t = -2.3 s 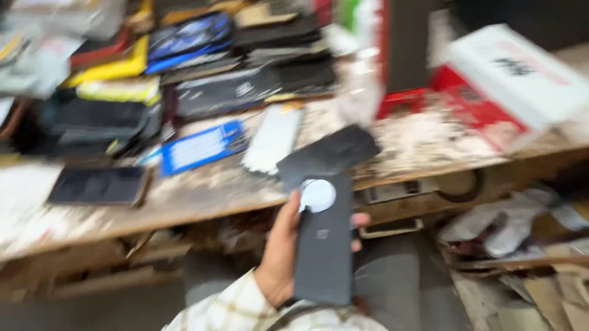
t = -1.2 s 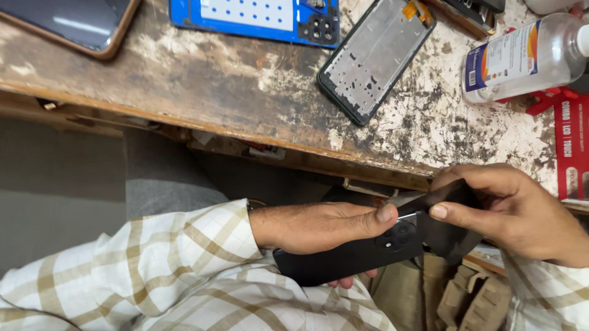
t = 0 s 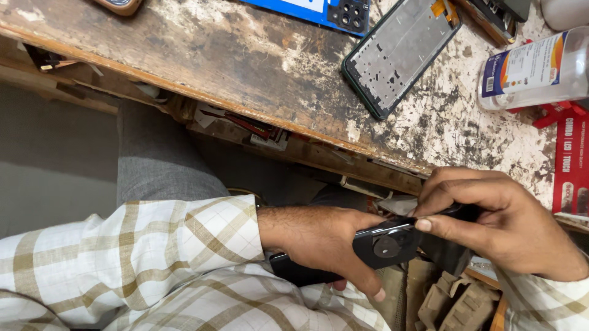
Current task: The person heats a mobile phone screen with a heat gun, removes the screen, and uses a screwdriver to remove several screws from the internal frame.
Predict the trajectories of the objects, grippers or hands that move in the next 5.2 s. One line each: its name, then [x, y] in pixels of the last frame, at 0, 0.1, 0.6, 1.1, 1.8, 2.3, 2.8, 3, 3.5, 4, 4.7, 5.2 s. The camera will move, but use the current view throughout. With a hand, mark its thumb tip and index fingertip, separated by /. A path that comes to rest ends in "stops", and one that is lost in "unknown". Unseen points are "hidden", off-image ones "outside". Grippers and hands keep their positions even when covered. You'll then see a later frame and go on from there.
black smartphone body: [354, 251] [354, 252] [351, 250] [345, 249] [346, 239] [341, 234] [340, 233] [346, 229] [341, 229] [338, 232] [342, 236] [344, 238]
black phone back cover: [354, 253] [354, 254] [351, 251] [345, 249] [346, 239] [341, 234] [340, 233] [346, 229] [341, 229] [338, 232] [342, 236] [344, 238]
thin black pry sheet: [448, 230] [448, 231] [448, 234] [439, 229] [430, 218] [420, 217] [420, 220] [424, 214] [414, 223] [410, 235] [413, 242] [423, 242]
left hand: [375, 297]/[383, 265] [376, 300]/[385, 267] [371, 297]/[380, 266] [372, 294]/[382, 262] [371, 283]/[384, 254] [369, 273]/[381, 247] [366, 268]/[384, 240] [370, 267]/[386, 239] [364, 263]/[385, 229] [364, 264]/[384, 230] [367, 270]/[390, 234] [369, 273]/[392, 235]
right hand: [423, 229]/[424, 226] [424, 231]/[423, 227] [425, 223]/[415, 217] [420, 218]/[408, 210] [427, 218]/[419, 191] [421, 213]/[415, 183] [419, 213]/[414, 186] [434, 208]/[435, 188] [425, 209]/[426, 201] [419, 221]/[425, 216] [427, 200]/[437, 198] [431, 200]/[433, 186]

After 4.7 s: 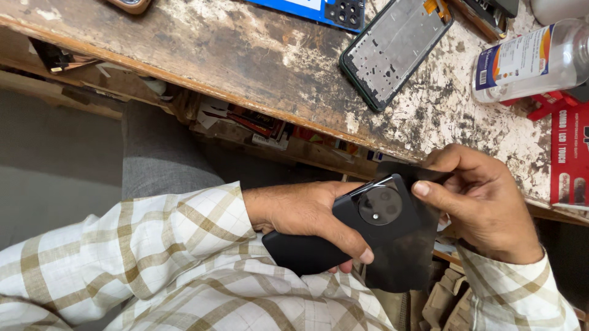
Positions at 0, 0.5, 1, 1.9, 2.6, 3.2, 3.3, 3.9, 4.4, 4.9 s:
black smartphone body: [341, 223] [343, 225] [343, 223] [347, 227] [344, 228] [341, 233] [341, 233] [340, 235] [339, 235] [342, 239]
black phone back cover: [341, 223] [343, 225] [343, 223] [347, 229] [344, 229] [341, 234] [341, 234] [340, 235] [339, 236] [342, 240]
thin black pry sheet: [410, 228] [419, 228] [422, 217] [423, 215] [425, 203] [420, 199] [418, 198] [403, 181] [399, 178] [385, 181]
left hand: [365, 253]/[386, 220] [367, 256]/[388, 221] [367, 257]/[389, 224] [363, 258]/[385, 226] [362, 259]/[386, 223] [360, 262]/[377, 231] [360, 263]/[376, 233] [360, 266]/[371, 242] [360, 265]/[367, 246] [361, 267]/[365, 254]
right hand: [421, 188]/[431, 185] [426, 187]/[427, 174] [422, 175]/[423, 163] [415, 192]/[407, 190] [404, 186]/[399, 188] [396, 190]/[391, 190] [393, 190]/[388, 190] [382, 190]/[377, 190] [378, 189]/[375, 189] [367, 195]/[359, 195]

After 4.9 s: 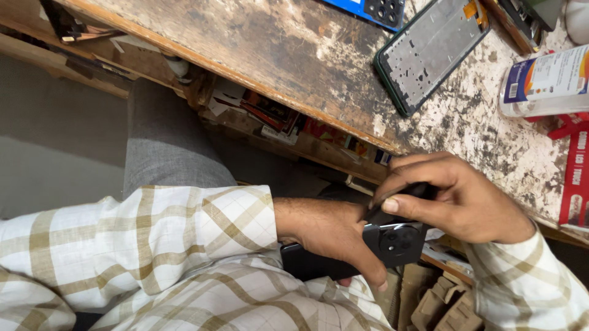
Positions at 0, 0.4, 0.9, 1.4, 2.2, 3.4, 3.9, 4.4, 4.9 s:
black smartphone body: [359, 251] [361, 246] [352, 240] [351, 236] [356, 204] [370, 189] [360, 194] [355, 204] [353, 207]
black phone back cover: [359, 252] [361, 247] [352, 240] [351, 236] [356, 204] [370, 189] [360, 194] [355, 204] [353, 207]
thin black pry sheet: [410, 195] [430, 201] [436, 218] [433, 228] [408, 228] [401, 245] [398, 240] [395, 249] [392, 250]
left hand: [381, 283]/[381, 267] [382, 286]/[380, 271] [375, 282]/[399, 247] [376, 275]/[405, 238] [367, 140]/[386, 201] [361, 125]/[398, 160] [349, 132]/[386, 163] [342, 138]/[382, 157] [341, 141]/[384, 155]
right hand: [390, 208]/[380, 207] [412, 202]/[402, 185] [430, 200]/[420, 183] [432, 207]/[422, 192] [442, 186]/[425, 164] [410, 202]/[414, 199] [408, 200]/[402, 196] [397, 207]/[395, 203] [393, 211]/[398, 212]

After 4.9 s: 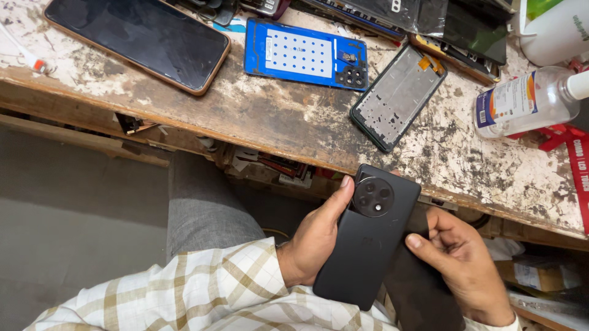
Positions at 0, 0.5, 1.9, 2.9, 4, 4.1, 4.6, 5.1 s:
black smartphone body: [367, 237] [369, 238] [374, 209] [392, 186] [407, 151] [408, 148] [408, 150] [395, 156]
black phone back cover: [367, 237] [369, 238] [374, 209] [392, 186] [407, 151] [408, 148] [408, 150] [395, 156]
thin black pry sheet: [417, 278] [426, 279] [399, 290] [404, 264] [443, 194] [440, 197] [444, 200] [424, 207]
left hand: [347, 182]/[387, 188] [351, 182]/[395, 181] [336, 156]/[385, 139] [361, 188]/[359, 119] [341, 121]/[350, 114] [344, 121]/[350, 113] [353, 129]/[355, 120] [333, 129]/[343, 124]
right hand: [411, 239]/[416, 239] [414, 238]/[420, 237] [413, 256]/[416, 244] [419, 256]/[418, 216] [439, 201]/[445, 175] [429, 206]/[431, 179] [431, 195]/[430, 171] [410, 202]/[407, 189]

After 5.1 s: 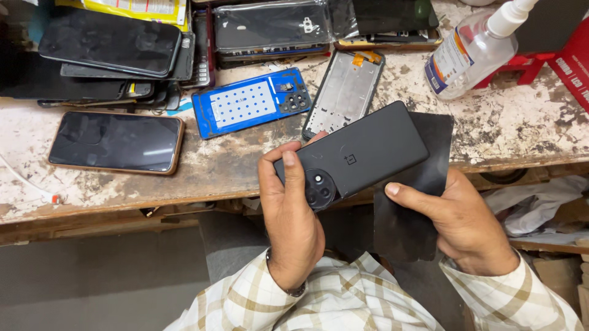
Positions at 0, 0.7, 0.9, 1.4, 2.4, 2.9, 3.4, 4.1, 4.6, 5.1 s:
black smartphone body: [352, 156] [367, 152] [365, 153] [359, 161] [346, 168] [338, 163] [354, 162] [355, 149] [358, 155] [334, 144]
black phone back cover: [352, 156] [367, 152] [365, 153] [359, 161] [346, 166] [338, 163] [354, 162] [355, 149] [358, 155] [317, 141]
thin black pry sheet: [412, 188] [382, 215] [381, 216] [392, 217] [385, 224] [372, 226] [377, 220] [382, 216] [392, 210] [443, 151]
left hand: [286, 156]/[298, 146] [297, 159]/[308, 146] [296, 164]/[309, 150] [354, 221]/[314, 137] [345, 213]/[303, 138] [330, 210]/[297, 136] [294, 169]/[303, 141] [299, 164]/[305, 136] [336, 192]/[323, 143] [282, 156]/[307, 148]
right hand: [395, 188]/[390, 176] [367, 204]/[358, 189] [366, 203]/[356, 189] [381, 196]/[361, 179] [372, 199]/[355, 190] [360, 209]/[344, 200] [364, 211]/[354, 197] [362, 216]/[352, 194] [376, 214]/[362, 180] [417, 167]/[418, 139]

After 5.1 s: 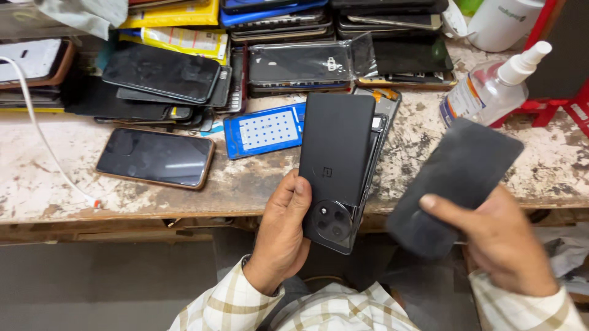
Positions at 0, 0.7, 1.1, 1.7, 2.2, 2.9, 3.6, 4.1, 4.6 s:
black smartphone body: [350, 175] [341, 170] [335, 169] [318, 169] [298, 162] [301, 154] [269, 141] [299, 171] [292, 168]
black phone back cover: [334, 170] [307, 172] [298, 183] [360, 219] [353, 278] [343, 281] [351, 275] [357, 249] [342, 225]
thin black pry sheet: [455, 188] [432, 169] [415, 172] [404, 166] stops
left hand: [301, 182]/[324, 176] [275, 194]/[310, 173] [266, 203]/[301, 176] [241, 203]/[324, 180] [235, 195]/[310, 159] [304, 193]/[301, 149] [279, 180]/[270, 140] [309, 209]/[311, 203] [305, 198]/[305, 203]
right hand: [429, 201]/[431, 174] [452, 166]/[483, 150] [411, 169]/[433, 144] [357, 236]/[363, 222] [367, 270]/[367, 247] [366, 277]/[355, 255] [373, 267]/[369, 255] [386, 234]/[381, 224] [388, 207]/[383, 186]

